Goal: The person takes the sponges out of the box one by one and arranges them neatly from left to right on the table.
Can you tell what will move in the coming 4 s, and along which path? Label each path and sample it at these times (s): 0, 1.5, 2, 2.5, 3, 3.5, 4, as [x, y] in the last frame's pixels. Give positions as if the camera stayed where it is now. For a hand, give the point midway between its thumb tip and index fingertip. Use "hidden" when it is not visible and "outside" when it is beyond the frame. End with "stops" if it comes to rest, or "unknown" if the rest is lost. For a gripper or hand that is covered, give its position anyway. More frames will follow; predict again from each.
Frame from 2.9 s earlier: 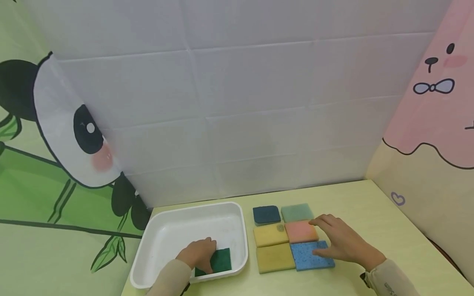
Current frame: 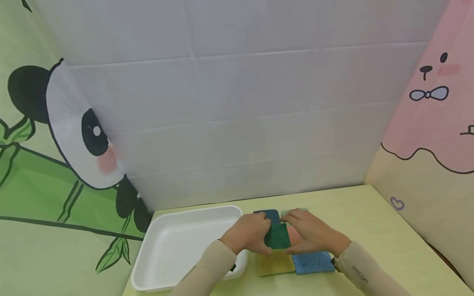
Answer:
dark green scouring sponge: [274, 237] [298, 231] [319, 226] [334, 222] [335, 221] [332, 215] hidden
left hand: [262, 239] [242, 242] [225, 244] [217, 246] [213, 247] [211, 248] unknown
right hand: [274, 235] [294, 230] [316, 224] [331, 221] [333, 219] [328, 213] unknown

